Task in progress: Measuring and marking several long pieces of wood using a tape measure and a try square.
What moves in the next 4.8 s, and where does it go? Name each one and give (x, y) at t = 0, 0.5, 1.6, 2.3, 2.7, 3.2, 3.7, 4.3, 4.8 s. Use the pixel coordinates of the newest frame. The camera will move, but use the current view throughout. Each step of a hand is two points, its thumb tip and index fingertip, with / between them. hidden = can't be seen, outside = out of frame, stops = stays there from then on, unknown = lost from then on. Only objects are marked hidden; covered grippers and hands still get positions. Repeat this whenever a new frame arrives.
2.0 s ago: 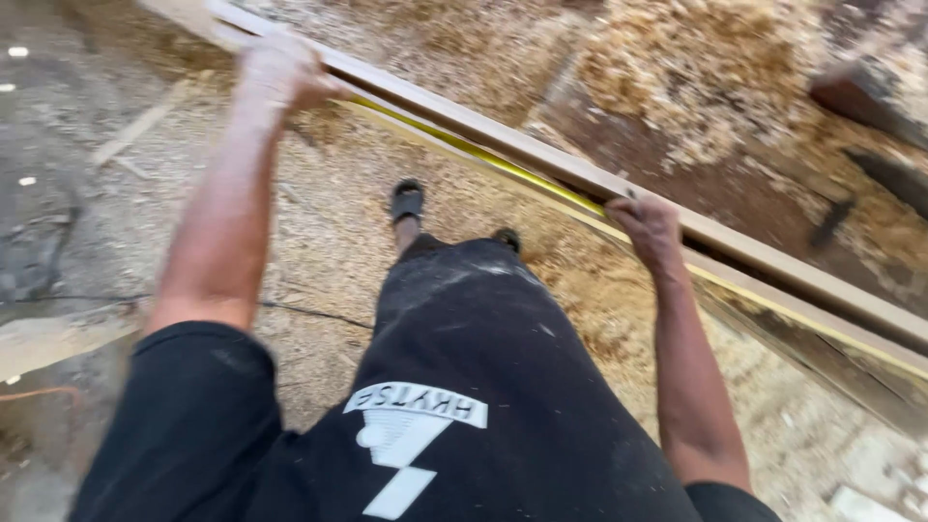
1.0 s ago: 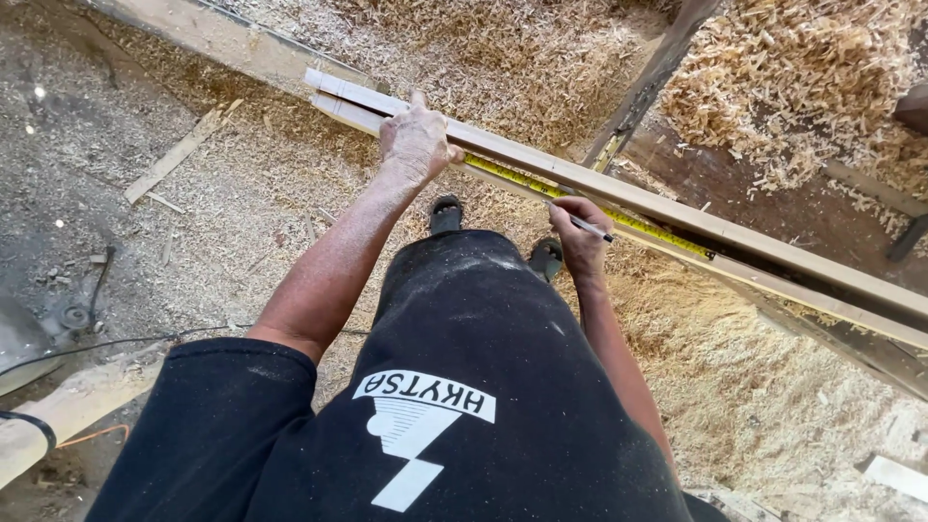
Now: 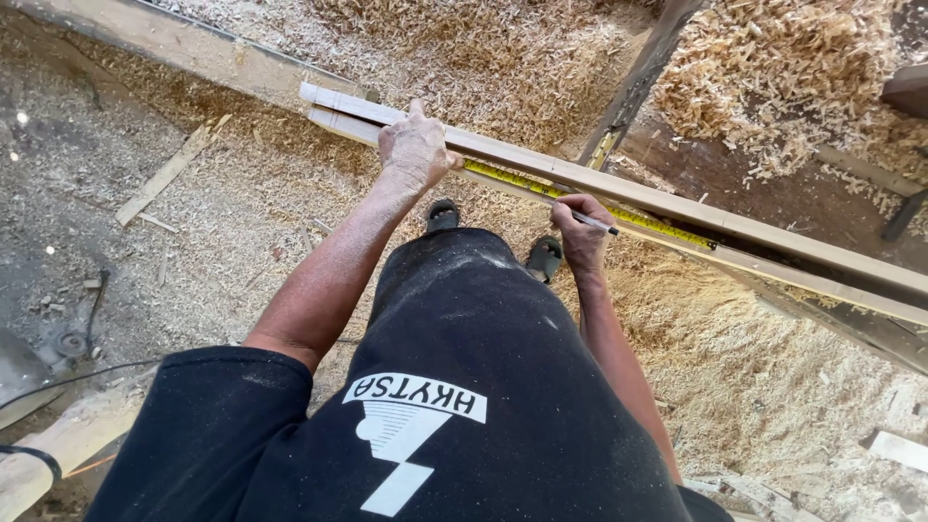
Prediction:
black tape measure with yellow blade: (438, 157) (439, 157) (625, 165) (681, 154) (699, 166) (708, 172) stops
metal try square with black handle: (882, 177) (882, 177) (881, 184) outside (722, 234) (725, 205) stops
white pen with black cap: (589, 219) (681, 251) (914, 217) outside (725, 306) (718, 285) (718, 285) (735, 281) (717, 294)
left hand: (463, 169)/(432, 146) (475, 170)/(446, 156) (686, 178)/(663, 171) (740, 182)/(717, 167) (729, 185)/(740, 162) (670, 268)/(698, 249) stops
right hand: (560, 203)/(556, 201) (695, 225)/(665, 233) (884, 225)/(915, 222) outside (707, 292)/(694, 290) (696, 263)/(687, 258) (694, 263)/(689, 260) (738, 257)/(720, 253) (714, 271)/(699, 274)

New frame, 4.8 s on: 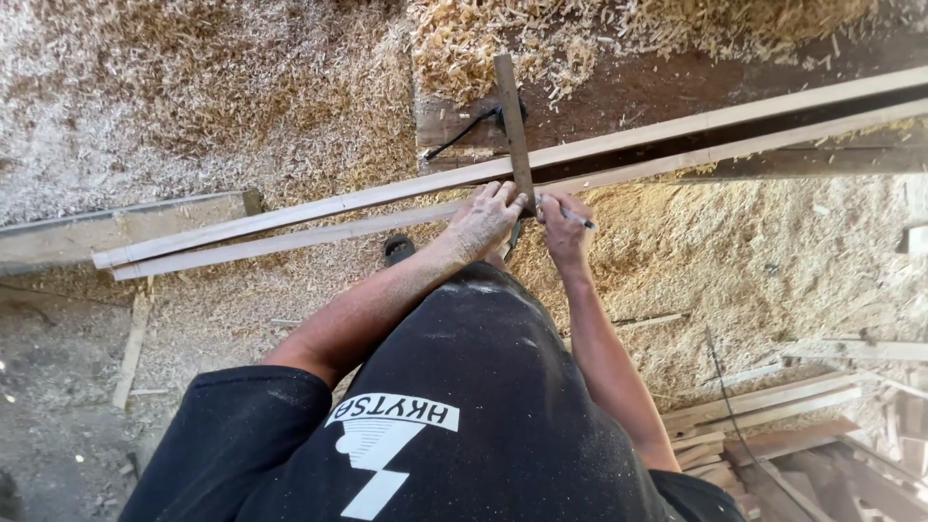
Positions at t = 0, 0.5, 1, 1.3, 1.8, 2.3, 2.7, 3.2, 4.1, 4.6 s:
metal try square with black handle: (516, 138) (481, 165) (364, 165) (349, 169) (340, 176) (340, 171) (349, 173) (383, 196) (490, 275) (670, 268)
white pen with black cap: (571, 216) (491, 208) (424, 183) (423, 190) (413, 173) (338, 201) (333, 179) (361, 183) (530, 282) (652, 287)
left hand: (505, 219)/(522, 193) (460, 236)/(451, 210) (388, 234)/(380, 236) (379, 223)/(373, 222) (373, 229)/(371, 229) (370, 225)/(367, 228) (384, 226)/(377, 227) (405, 229)/(396, 234) (470, 318)/(465, 293) (638, 329)/(640, 306)
right hand: (554, 198)/(549, 206) (468, 209)/(463, 228) (392, 180)/(402, 205) (394, 177)/(405, 200) (388, 163)/(402, 190) (339, 224)/(340, 222) (340, 199)/(340, 199) (348, 180)/(352, 182) (523, 289)/(511, 298) (635, 301)/(622, 303)

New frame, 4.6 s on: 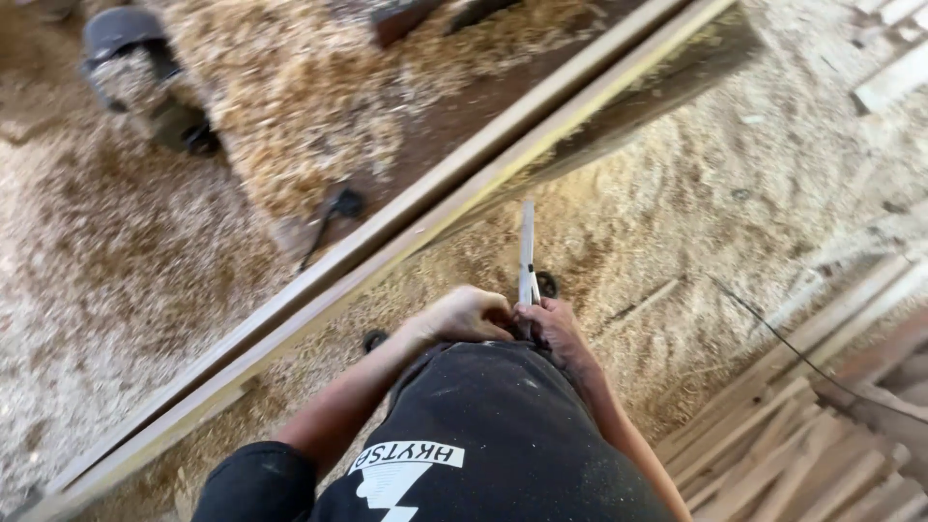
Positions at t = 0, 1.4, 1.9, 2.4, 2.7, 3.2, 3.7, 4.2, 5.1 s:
metal try square with black handle: (526, 264) (696, 57) (620, 31) (611, 18) (610, 20) (611, 19) (619, 14) (620, 5) (631, 64)
white pen with black cap: (534, 286) (712, 78) (664, 57) (667, 54) (667, 57) (666, 55) (693, 40) (681, 55) (741, 36)
left hand: (505, 336)/(505, 313) (448, 92)/(426, 86) (653, 100)/(644, 77) (651, 88)/(646, 56) (646, 93)/(645, 59) (643, 94)/(645, 61) (652, 84)/(645, 64) (648, 81)/(647, 53) (576, 52)/(574, 42)
right hand: (522, 306)/(518, 313) (700, 89)/(692, 105) (659, 71)/(654, 90) (649, 73)/(646, 78) (650, 75)/(646, 79) (649, 74)/(647, 79) (666, 29)/(658, 39) (650, 53)/(647, 49) (716, 11)/(704, 14)

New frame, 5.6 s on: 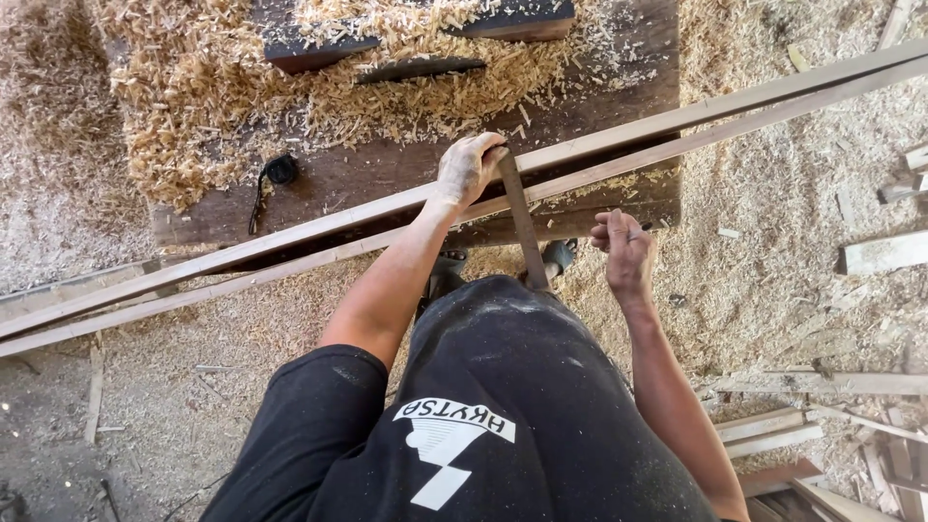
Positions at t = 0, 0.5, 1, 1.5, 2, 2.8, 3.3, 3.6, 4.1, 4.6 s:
metal try square with black handle: (521, 215) (523, 217) (518, 216) (514, 213) (497, 153) (708, 90) (698, 80) stops
white pen with black cap: (634, 232) (610, 233) (536, 167) (535, 173) (577, 211) (744, 161) (738, 146) stops
left hand: (503, 151)/(503, 145) (494, 159)/(500, 136) (492, 163)/(496, 137) (491, 162)/(494, 140) (457, 140)/(453, 123) (699, 173)/(699, 130) (687, 172)/(702, 129) (693, 169)/(705, 131) stops
right hand: (619, 212)/(598, 223) (614, 212)/(580, 220) (520, 154)/(512, 152) (523, 161)/(520, 172) (559, 198)/(548, 224) (717, 158)/(704, 161) (708, 151)/(698, 155) (708, 152)/(698, 156) (708, 152)/(697, 155) (731, 141)/(707, 165)

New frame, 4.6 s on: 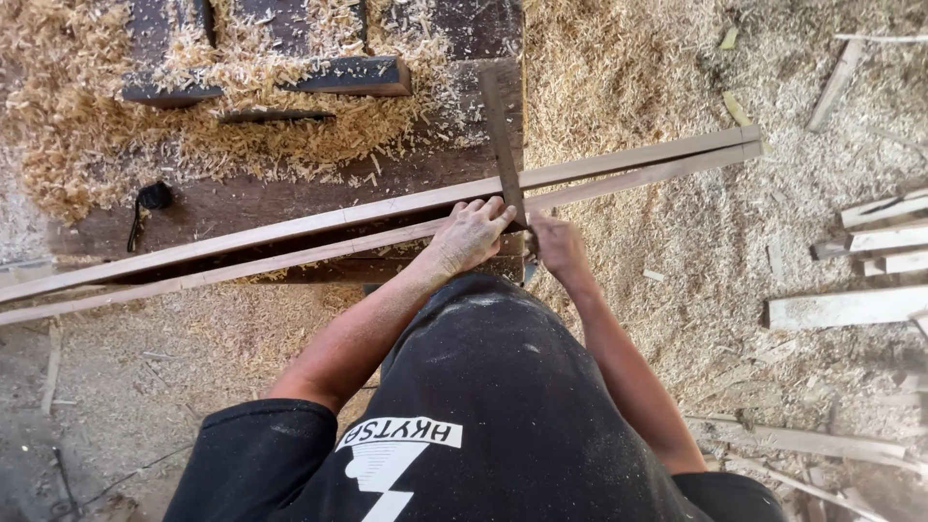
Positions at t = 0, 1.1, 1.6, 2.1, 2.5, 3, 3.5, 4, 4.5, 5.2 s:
metal try square with black handle: (502, 149) (507, 148) (507, 186) (517, 224) (517, 225) (514, 228) (513, 228) (518, 236) (729, 198) (735, 193)
white pen with black cap: (551, 215) (552, 215) (572, 227) (593, 239) (599, 215) (545, 187) (543, 197) (603, 220) (897, 214) (801, 144)
left hand: (498, 242)/(512, 208) (494, 238)/(510, 207) (455, 186)/(463, 155) (499, 174)/(507, 154) (488, 181)/(505, 149) (486, 182)/(502, 150) (488, 186)/(500, 152) (503, 174)/(505, 148) (717, 135)/(718, 118) (722, 136)/(717, 120)
right hand: (536, 214)/(523, 232) (535, 209)/(528, 233) (545, 215)/(569, 199) (584, 219)/(564, 242) (616, 184)/(578, 209) (524, 170)/(519, 166) (529, 182)/(520, 181) (592, 201)/(580, 208) (883, 174)/(865, 175) (782, 134)/(777, 128)

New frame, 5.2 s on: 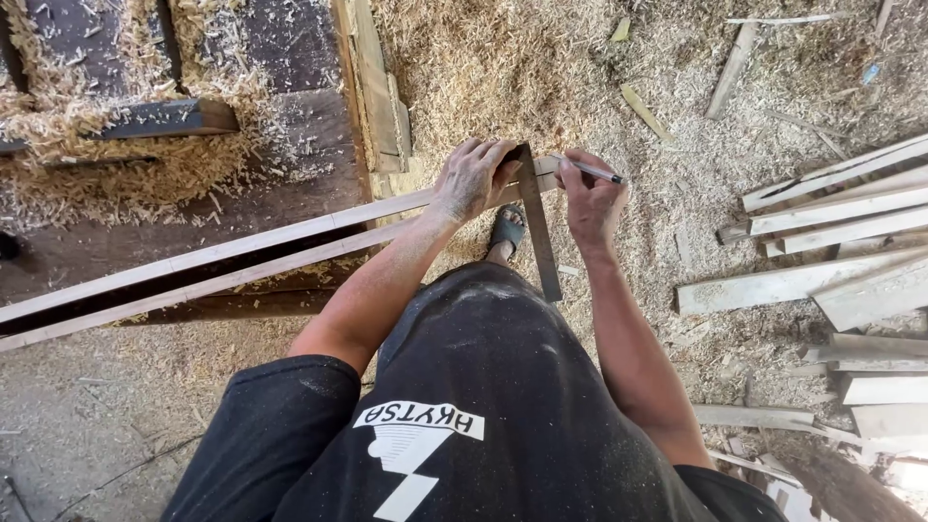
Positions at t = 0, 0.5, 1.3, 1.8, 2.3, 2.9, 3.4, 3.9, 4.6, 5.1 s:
metal try square with black handle: (536, 219) (537, 220) (537, 218) (454, 69) (517, 130) (513, 122) stops
white pen with black cap: (589, 170) (581, 170) (572, 198) (573, 184) (566, 198) (566, 194) (567, 197) (568, 196) (592, 184) (574, 187)
left hand: (516, 165)/(512, 148) (514, 164)/(513, 143) (517, 167)/(515, 143) (463, 129)/(451, 119) (511, 223)/(515, 190) (507, 225)/(521, 188) stops
right hand: (568, 161)/(569, 153) (558, 161)/(558, 156) (559, 182)/(551, 186) (567, 174)/(551, 182) (530, 203)/(525, 208) (531, 196)/(526, 201) (528, 197)/(527, 201) (528, 200)/(527, 203) (588, 160)/(563, 178) (557, 169)/(548, 179)

